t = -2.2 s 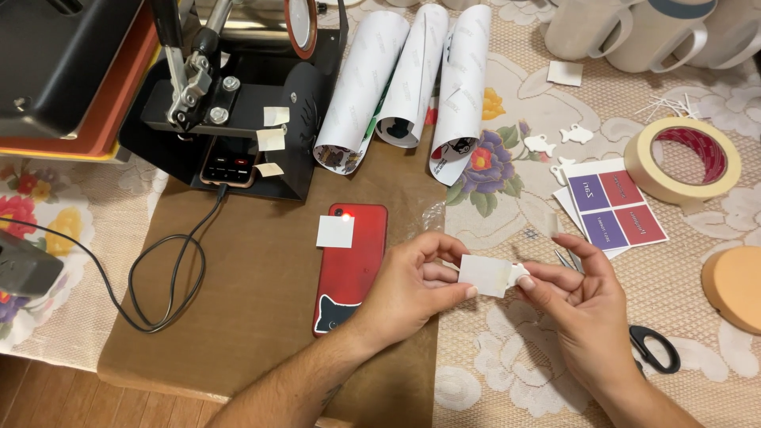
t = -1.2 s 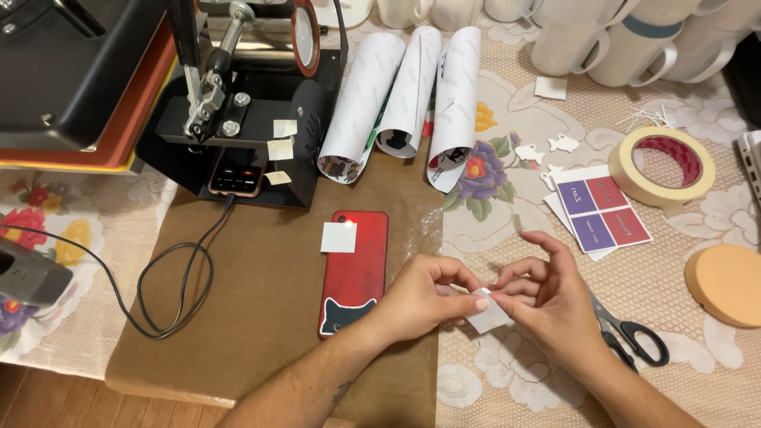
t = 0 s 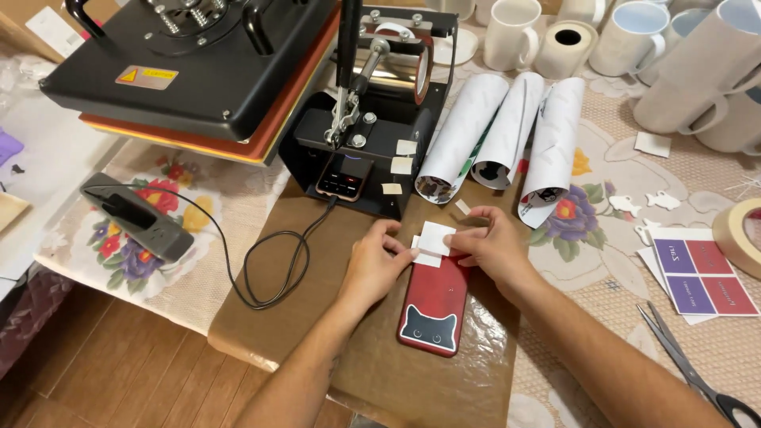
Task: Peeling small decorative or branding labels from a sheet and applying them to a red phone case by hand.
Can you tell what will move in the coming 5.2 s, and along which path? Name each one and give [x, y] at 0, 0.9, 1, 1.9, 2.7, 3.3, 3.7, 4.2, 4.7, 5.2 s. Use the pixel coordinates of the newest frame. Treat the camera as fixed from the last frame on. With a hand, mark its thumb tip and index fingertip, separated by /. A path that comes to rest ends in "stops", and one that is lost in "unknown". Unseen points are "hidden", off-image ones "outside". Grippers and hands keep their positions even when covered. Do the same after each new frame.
red phone with cat sticker: [436, 292] [444, 282] [445, 283] [557, 357] stops
white square paper label: [436, 239] [439, 242] [442, 245] [561, 308] [553, 302] [556, 307] [557, 310] [562, 308] [557, 301] [554, 307]
white square paper label: [424, 256] [374, 253] stops
small strip of tape: [463, 207] [463, 206] [465, 207] [590, 259] [610, 262] [602, 266] [596, 268] [607, 266] [606, 267] [596, 272]
left hand: [412, 251]/[398, 228] [473, 324]/[422, 261] [466, 324]/[422, 265] [574, 345]/[540, 284] [538, 299]/[535, 295] [550, 303]/[542, 307] [551, 304]/[544, 308] [534, 276]/[537, 294] [548, 301]/[529, 314] [547, 306]/[537, 314]
right hand: [448, 241]/[472, 215] [448, 241]/[468, 215] [452, 245]/[471, 218] [581, 309]/[593, 272] [594, 305]/[611, 270] [582, 317]/[602, 280] [578, 322]/[601, 283] [586, 315]/[610, 282] [595, 309]/[611, 280] [579, 322]/[600, 286]

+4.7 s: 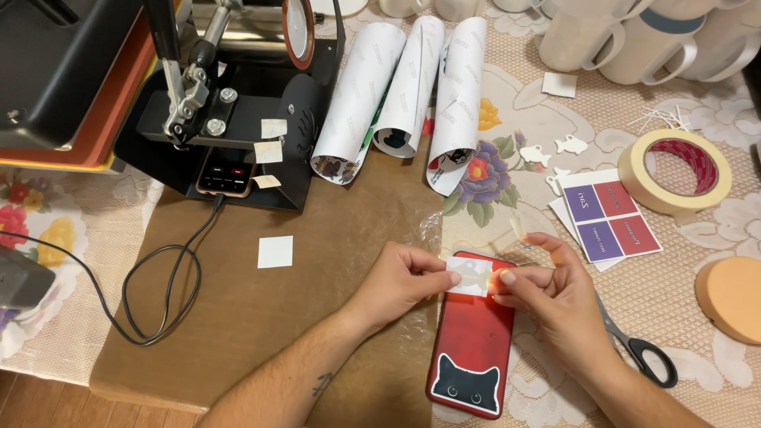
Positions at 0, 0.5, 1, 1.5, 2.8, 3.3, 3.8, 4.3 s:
left hand: [460, 277]/[442, 295] [460, 281]/[452, 292] [463, 283]/[457, 294] [454, 262]/[450, 287] [457, 271]/[459, 275] [457, 271]/[459, 273] [460, 277]/[463, 277] [447, 254]/[456, 279]
right hand: [509, 276]/[524, 240] [495, 292]/[515, 247] [492, 293]/[513, 247] [499, 285]/[522, 245] [511, 276]/[525, 244] [508, 279]/[523, 244] [496, 292]/[520, 247] [501, 286]/[527, 246]

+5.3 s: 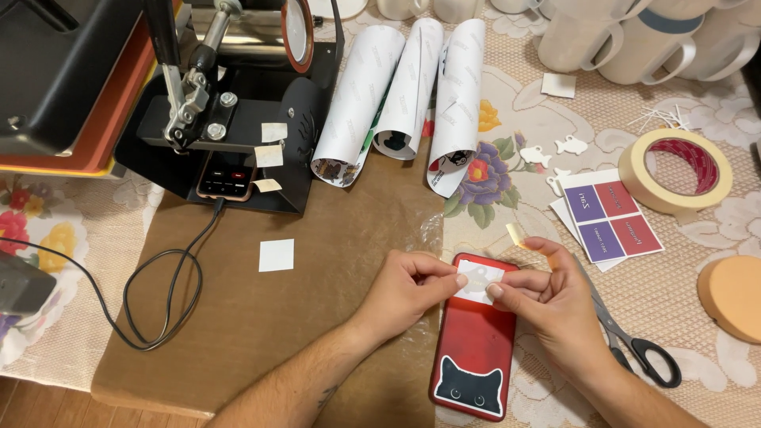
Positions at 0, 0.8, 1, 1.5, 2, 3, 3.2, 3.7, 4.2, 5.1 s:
left hand: [465, 279]/[464, 285] [466, 283]/[460, 295] [464, 276]/[466, 279] [465, 269]/[465, 274] [466, 270]/[468, 274] [465, 269]/[465, 282] [449, 253]/[455, 272] [467, 275]/[468, 275] [466, 276]/[466, 277] [464, 280]/[466, 285]
right hand: [498, 290]/[522, 247] [519, 273]/[531, 245] [522, 275]/[532, 246] [507, 277]/[525, 246] [499, 281]/[519, 248] stops

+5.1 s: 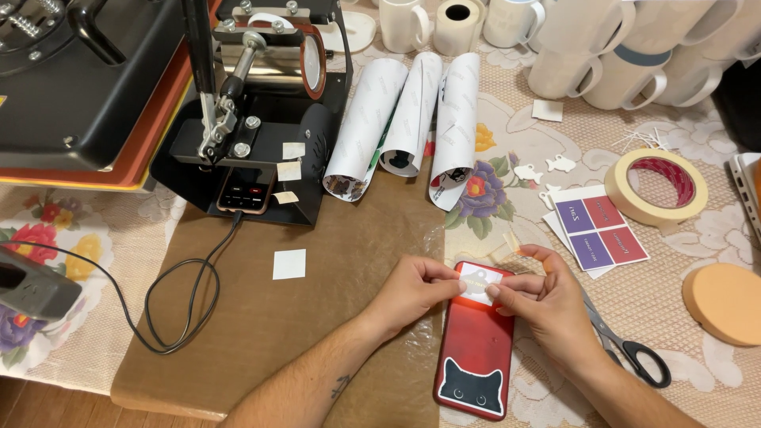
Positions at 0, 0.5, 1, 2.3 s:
left hand: [465, 285]/[467, 290] [462, 279]/[462, 279] [462, 278]/[462, 279] outside/[482, 341]
right hand: [495, 288]/[518, 255] [513, 274]/[527, 250] [512, 276]/[523, 252] [489, 282]/[510, 255]

